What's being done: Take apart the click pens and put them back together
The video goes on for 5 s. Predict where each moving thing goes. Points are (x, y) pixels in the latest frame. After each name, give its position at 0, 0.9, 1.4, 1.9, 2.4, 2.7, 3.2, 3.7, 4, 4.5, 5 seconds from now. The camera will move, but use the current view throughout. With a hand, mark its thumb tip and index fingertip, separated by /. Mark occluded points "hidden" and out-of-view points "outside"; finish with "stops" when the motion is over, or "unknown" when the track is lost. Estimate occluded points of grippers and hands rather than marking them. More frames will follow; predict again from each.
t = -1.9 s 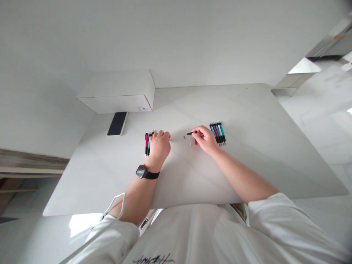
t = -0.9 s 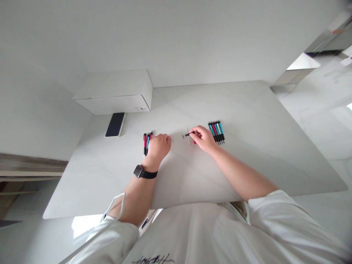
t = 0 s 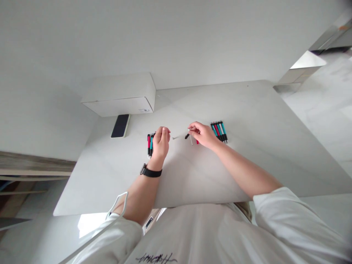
black pen grip section: (187, 136) (187, 136) (187, 136) (187, 136) (187, 136) (187, 136) (187, 136) (181, 130) (190, 135) (188, 137) (188, 138)
silver pen tip: (174, 138) (174, 138) (174, 138) (174, 138) (174, 138) (174, 138) (170, 138) (166, 137) (182, 137) (183, 137) (184, 139)
left hand: (164, 127)/(169, 134) (160, 127)/(164, 123) (189, 146)/(191, 142) (191, 162)/(197, 160) (182, 152)/(189, 149) (168, 130)/(157, 117) (173, 138)/(173, 137) (173, 132)/(173, 131) (184, 138)/(183, 136) (185, 139)/(185, 138) (186, 140)/(186, 140)
right hand: (189, 132)/(189, 131) (179, 129)/(180, 130) (197, 148)/(199, 153) (195, 152)/(199, 158) (195, 151)/(199, 156) (196, 149)/(198, 154) (187, 133)/(180, 133) (187, 131)/(183, 129) (195, 137)/(192, 135) (194, 139)/(192, 137) (194, 139)/(192, 138)

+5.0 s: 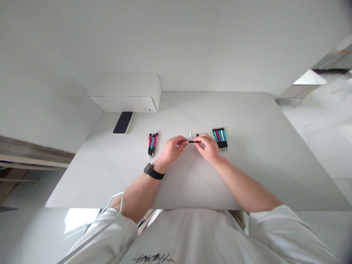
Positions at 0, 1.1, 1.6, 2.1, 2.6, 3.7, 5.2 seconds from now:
black pen grip section: (191, 142) (190, 140) (191, 141) (190, 141) (188, 142) (182, 136) (182, 135)
silver pen tip: (186, 142) (185, 140) (186, 141) (186, 141) (184, 142) (177, 138) (177, 138)
left hand: (188, 143)/(188, 144) (187, 141)/(186, 140) (187, 142)/(186, 141) (187, 143)/(187, 141) (187, 146)/(188, 141) (181, 138)/(183, 136) (180, 138)/(182, 136)
right hand: (196, 143)/(194, 142) (197, 142)/(194, 139) (195, 144)/(195, 140) (196, 143)/(195, 143) (194, 143)/(192, 142) (194, 137)/(194, 136) (188, 149)/(186, 148)

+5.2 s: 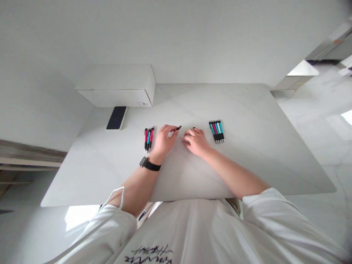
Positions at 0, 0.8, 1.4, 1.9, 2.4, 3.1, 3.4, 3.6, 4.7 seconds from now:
black pen grip section: (178, 128) (178, 129) (181, 133) (183, 134) (182, 132) (180, 133) (180, 144) (181, 147) (181, 147)
red pen barrel: (194, 136) (194, 136) (194, 136) (194, 136) (194, 136) (197, 134) (194, 131) (188, 134) (186, 129)
silver pen tip: (173, 131) (173, 132) (176, 135) (178, 135) (177, 134) (174, 135) (175, 144) hidden hidden
white ink refill: hidden (185, 139) (198, 127) (197, 128) (189, 129) (188, 133) (188, 143) (189, 147) (189, 147)
left hand: (177, 132)/(178, 130) (177, 132)/(178, 131) (181, 136)/(182, 133) (182, 136)/(183, 134) (181, 135)/(182, 133) (178, 136)/(181, 134) (180, 143)/(182, 138) (181, 139)/(183, 133) (182, 136)/(183, 134)
right hand: (184, 143)/(183, 142) (190, 139)/(185, 141) (203, 126)/(203, 126) (200, 128)/(200, 128) (198, 130)/(194, 124) (196, 138)/(196, 131) (200, 134)/(196, 132) (196, 136)/(190, 134) (193, 135)/(191, 136)

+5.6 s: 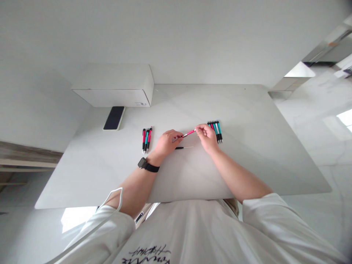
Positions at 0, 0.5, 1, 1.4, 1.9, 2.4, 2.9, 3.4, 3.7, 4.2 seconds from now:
black pen grip section: (179, 148) (179, 148) (179, 148) (178, 137) (175, 132) (174, 133) (178, 136) (178, 136) (179, 136) (181, 135)
red pen barrel: (188, 134) (188, 132) (199, 126) (199, 126) (194, 131) (195, 132) (190, 135) stops
white ink refill: (188, 147) (188, 147) (188, 147) (186, 133) (182, 130) (183, 130) (183, 136) hidden hidden hidden
left hand: (182, 139)/(184, 137) (182, 138)/(184, 136) (183, 148)/(181, 144) (179, 139)/(180, 138) (175, 134)/(177, 133) (175, 134)/(177, 133) (180, 137)/(181, 136) (180, 137)/(182, 137) (180, 137)/(183, 138) (178, 134)/(177, 136)
right hand: (197, 129)/(196, 129) (191, 134)/(191, 131) (200, 126)/(199, 127) (198, 128)/(197, 127) (194, 132)/(193, 131) (195, 133)/(193, 131) (191, 137)/(188, 136) stops

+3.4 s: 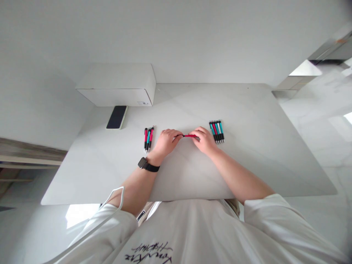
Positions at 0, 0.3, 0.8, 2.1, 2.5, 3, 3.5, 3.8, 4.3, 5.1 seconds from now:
black pen grip section: (180, 136) (181, 136) (183, 134) (182, 134) (182, 135) (182, 133) (182, 133) (179, 132) (199, 138) (212, 133)
red pen barrel: (191, 136) (191, 136) (193, 135) (193, 134) (192, 135) (192, 134) (193, 133) (191, 132) (205, 128) (223, 127)
silver pen tip: hidden hidden hidden hidden hidden hidden (175, 133) (173, 132) (197, 141) (207, 135)
left hand: (182, 136)/(184, 137) (181, 137)/(184, 137) (179, 133)/(179, 136) (178, 134)/(179, 137) (179, 135)/(179, 137) (177, 133)/(178, 135) (178, 134)/(179, 134) (176, 132)/(177, 132) (182, 135)/(183, 137) (182, 135)/(183, 140)
right hand: (193, 137)/(189, 135) (193, 137)/(189, 136) (192, 136)/(189, 134) (193, 135)/(190, 133) (192, 135)/(189, 133) (193, 134)/(190, 132) (192, 134)/(191, 132) (192, 133)/(194, 128) (208, 122)/(207, 122) (234, 116)/(225, 125)

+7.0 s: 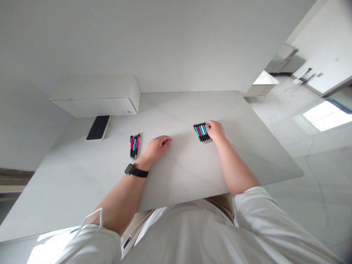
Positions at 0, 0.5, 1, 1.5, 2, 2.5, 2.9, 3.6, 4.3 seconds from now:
red click pen with black grip: (137, 145) (137, 145) (140, 147) (166, 141) (172, 136) stops
left hand: (169, 142)/(172, 142) (163, 140)/(164, 134) (157, 140)/(161, 133) (165, 144)/(172, 136) (168, 140)/(169, 134) (166, 139)/(168, 140) stops
right hand: (207, 126)/(206, 125) (187, 134)/(185, 134) (181, 141)/(179, 143) (179, 143)/(176, 140) (182, 134)/(184, 135) (183, 134)/(184, 133) (182, 134)/(182, 137) stops

